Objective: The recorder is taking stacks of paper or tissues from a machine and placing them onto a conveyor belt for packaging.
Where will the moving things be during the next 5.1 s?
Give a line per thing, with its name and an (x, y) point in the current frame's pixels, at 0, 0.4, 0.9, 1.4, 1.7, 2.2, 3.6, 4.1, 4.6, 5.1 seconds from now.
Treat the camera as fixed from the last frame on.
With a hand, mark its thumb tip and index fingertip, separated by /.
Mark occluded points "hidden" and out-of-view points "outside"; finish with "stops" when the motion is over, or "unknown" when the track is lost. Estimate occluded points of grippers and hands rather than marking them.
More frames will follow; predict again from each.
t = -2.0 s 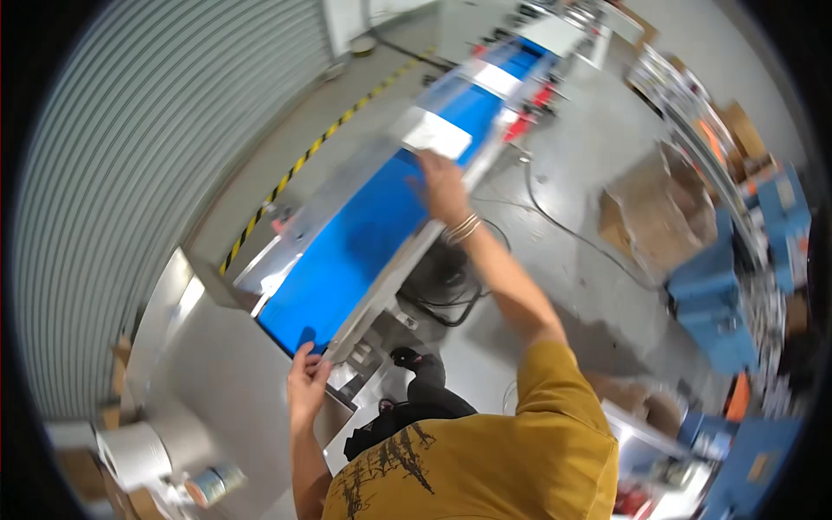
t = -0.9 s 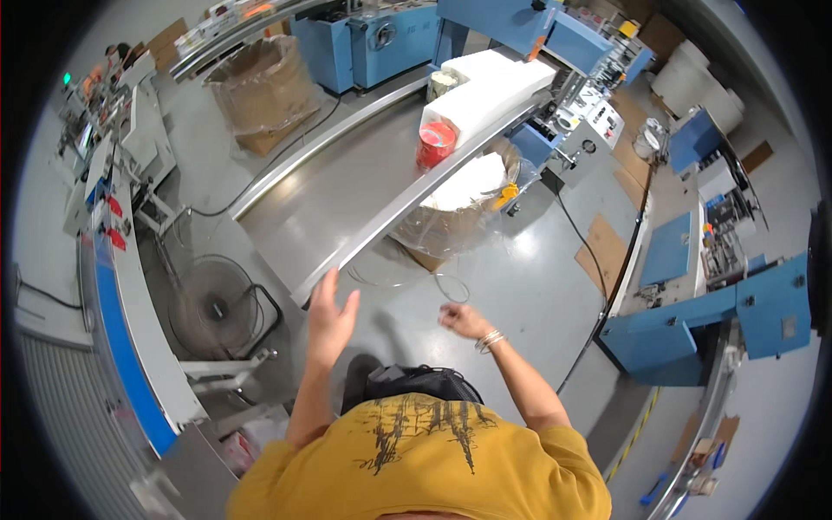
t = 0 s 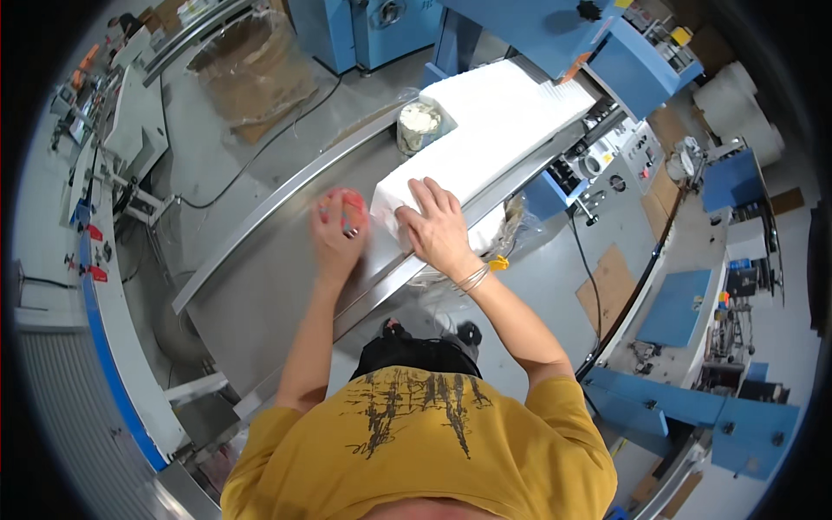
long row of white tissues: (462, 162) (450, 173) (466, 161) (462, 160) (462, 157) (463, 155) (435, 179) (349, 248) (345, 244) (336, 244)
red cylindrical can: (343, 214) (316, 205) stops
left hand: (368, 225)/(347, 193) (381, 225)/(377, 227) (398, 211)/(357, 210) (411, 249)/(361, 215) (408, 246)/(361, 214) (414, 229)/(365, 216) (389, 218)/(358, 211) (279, 320)/(267, 312) (274, 323)/(260, 317) (281, 308)/(259, 309)
right hand: (412, 226)/(402, 213) (461, 218)/(458, 195) (543, 144)/(548, 126) (541, 147)/(545, 129) (541, 148)/(542, 132) (537, 147)/(541, 133) (511, 154)/(512, 152) (422, 215)/(412, 182) (415, 162)/(415, 156) (390, 171)/(391, 154)

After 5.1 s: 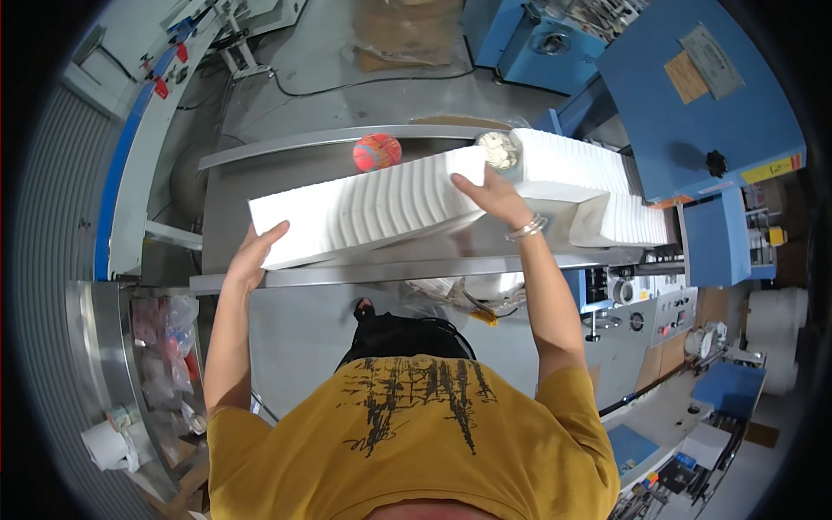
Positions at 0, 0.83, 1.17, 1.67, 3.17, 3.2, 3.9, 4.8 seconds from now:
long row of white tissues: (370, 205) (364, 203) (372, 200) (379, 206) (323, 181) (300, 191) (115, 346) (108, 348)
red cylindrical can: (377, 153) (514, 145) (553, 209) (580, 236) (580, 236) (580, 236) hidden hidden
left hand: (287, 224)/(270, 211) (276, 223)/(268, 210) (270, 223)/(263, 212) (275, 225)/(268, 214) (261, 241)/(224, 206) (248, 240)/(199, 205) (119, 386)/(123, 382) (108, 312)/(118, 297)
right hand: (458, 177)/(469, 164) (462, 152)/(507, 107) (549, 208)/(570, 198) (499, 162)/(500, 174) (402, 183)/(413, 151) (389, 177)/(401, 137) (106, 310)/(108, 305) (113, 391)/(114, 399)

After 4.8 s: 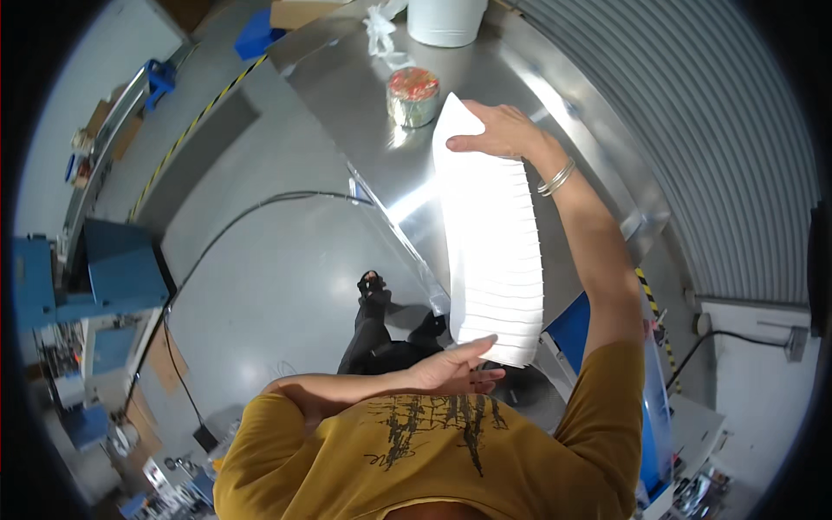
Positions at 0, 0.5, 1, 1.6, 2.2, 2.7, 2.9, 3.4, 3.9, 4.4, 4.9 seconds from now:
long row of white tissues: (491, 234) (484, 218) (485, 222) (504, 230) (508, 229) (512, 236) (513, 226) (508, 228) (504, 220) stops
small white tissue stack: hidden hidden hidden hidden hidden (685, 408) (639, 375) (699, 475) stops
small white tissue stack: hidden hidden hidden hidden hidden hidden hidden hidden (598, 346) (672, 482) (672, 482)
small white tissue stack: hidden hidden hidden hidden hidden hidden hidden hidden hidden (654, 382) (620, 363)
left hand: (495, 338)/(503, 344) (522, 340)/(533, 341) (537, 412)/(541, 388) (535, 312)/(560, 299) (529, 317)/(557, 309) (541, 325)/(560, 314) (537, 313)/(554, 299) (526, 307)/(551, 299) (532, 299)/(547, 281) (529, 303)/(547, 294) (522, 290)/(541, 280)
right hand: (450, 146)/(463, 106) (517, 135)/(531, 91) (556, 301)/(557, 283) (547, 313)/(559, 289) (553, 319)/(570, 297) (552, 316)/(566, 299) (592, 320)/(586, 320) (573, 328)/(596, 308) (585, 317)/(583, 316) (556, 319)/(574, 296) (619, 353)/(626, 361)

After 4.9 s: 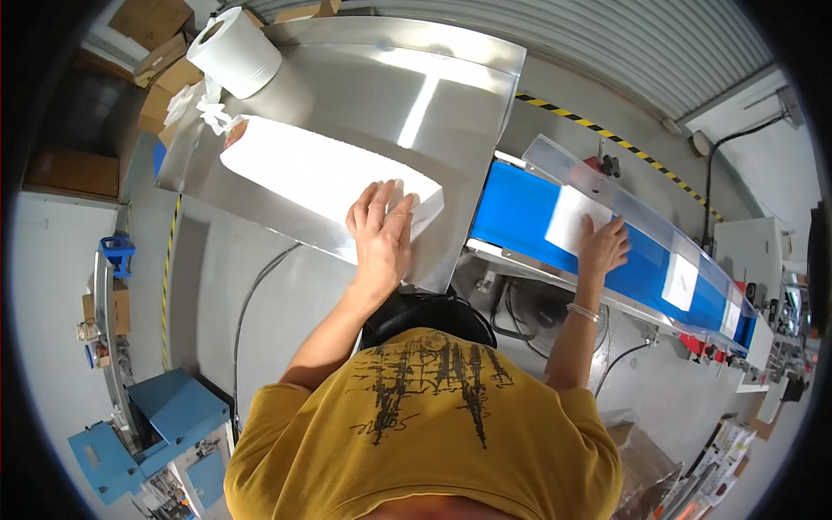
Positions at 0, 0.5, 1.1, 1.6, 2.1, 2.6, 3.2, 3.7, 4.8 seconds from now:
long row of white tissues: (331, 175) (325, 171) (315, 170) (319, 175) (309, 167) (305, 165) (306, 166) (303, 162) (289, 161)
small white tissue stack: (576, 221) (702, 297) (702, 297) (702, 297) (702, 297) hidden hidden hidden hidden
small white tissue stack: hidden (500, 214) (637, 261) (637, 261) (637, 261) (637, 261) (637, 261) hidden hidden
small white tissue stack: hidden hidden (401, 215) (557, 216) (718, 302) (718, 302) (718, 302) (718, 302) hidden
small white tissue stack: hidden hidden hidden hidden (445, 209) (597, 236) stops
small white tissue stack: hidden hidden hidden hidden hidden (392, 197) (544, 215) (631, 252) (631, 252)
small white tissue stack: hidden hidden hidden hidden hidden hidden hidden (476, 193) (703, 297)
left hand: (404, 218)/(410, 199) (392, 208)/(392, 197) (390, 216)/(401, 200) (370, 203)/(376, 185) (372, 203)/(371, 181) (374, 207)/(378, 194) (364, 202)/(369, 186) (347, 193)/(349, 171) (347, 197)/(353, 184)
right hand: (589, 212)/(605, 216) (527, 191)/(527, 196) (430, 211)/(425, 179) (571, 194)/(596, 193) (468, 194)/(473, 184) (444, 213)/(447, 171) (552, 201)/(587, 193) (514, 183)/(520, 198) (465, 198)/(479, 165)

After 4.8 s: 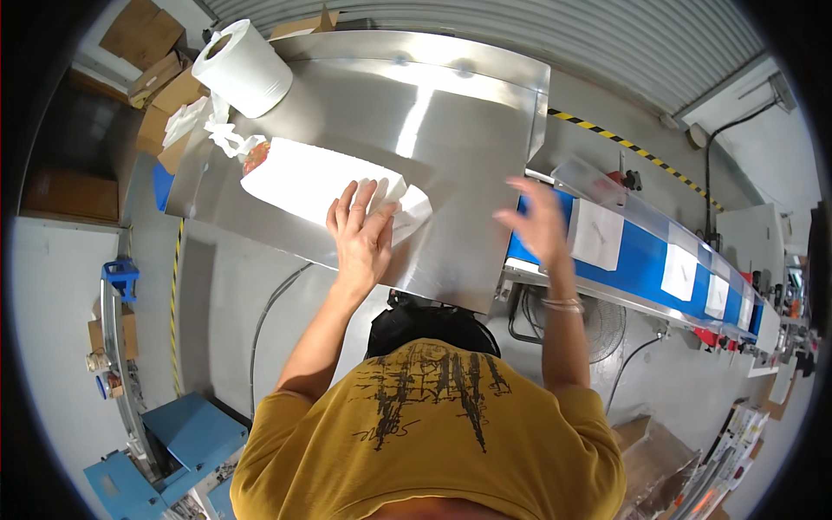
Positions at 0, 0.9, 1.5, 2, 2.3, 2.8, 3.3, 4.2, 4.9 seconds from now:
long row of white tissues: (322, 185) (321, 179) (311, 179) (312, 182) (305, 179) (310, 179) (303, 174) (299, 172) (294, 172)
small white tissue stack: (411, 212) (674, 270) (674, 270) (674, 270) (674, 270) (674, 270) (674, 270) hidden hidden
small white tissue stack: hidden (375, 211) (646, 252) (646, 252) (646, 252) (646, 252) (646, 252) (646, 252) hidden
small white tissue stack: hidden hidden (307, 198) (498, 205) (710, 300) stops
small white tissue stack: hidden hidden hidden hidden (282, 186) (497, 201) (635, 269) stops
small white tissue stack: hidden hidden hidden hidden hidden hidden (284, 176) (680, 284) (680, 284)
small white tissue stack: hidden hidden hidden hidden hidden hidden hidden (355, 196) (740, 304)
left hand: (386, 222)/(393, 208) (381, 219)/(388, 202) (364, 214)/(370, 201) (350, 204)/(351, 183) (359, 211)/(366, 194) (342, 201)/(342, 179) (353, 210)/(355, 190) (337, 196)/(337, 174) (333, 202)/(340, 189)
right hand: (501, 217)/(512, 183) (418, 216)/(419, 185) (511, 208)/(527, 179) (530, 198)/(538, 208) (477, 205)/(490, 172) (540, 201)/(544, 213) (390, 203)/(384, 171) (390, 204)/(386, 172) (426, 204)/(436, 160)

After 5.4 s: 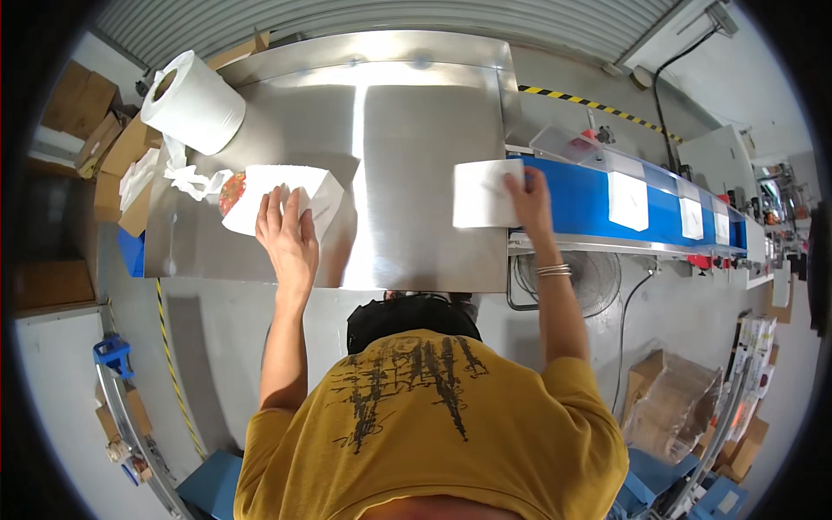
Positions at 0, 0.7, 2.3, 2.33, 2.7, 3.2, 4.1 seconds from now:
long row of white tissues: (283, 200) (281, 199) (276, 198) (274, 200) (268, 194) (272, 198) (288, 201)
small white tissue stack: (487, 194) (704, 220) (704, 220) (704, 220) (704, 220) hidden hidden
small white tissue stack: hidden hidden (534, 183) (539, 183) (593, 196) stops
small white tissue stack: hidden hidden hidden hidden (285, 204) (519, 182) (654, 201)
left hand: (305, 215)/(296, 190) (308, 219)/(308, 195) (285, 210)/(283, 191) (285, 210)/(284, 192) (294, 217)/(298, 202) (272, 213)/(269, 193) (281, 219)/(270, 194)
right hand: (504, 177)/(516, 171) (360, 181)/(358, 147) (547, 182)/(561, 168) (552, 179)/(569, 167) (341, 206)/(327, 167) (537, 169)/(548, 180) (520, 167)/(525, 171)

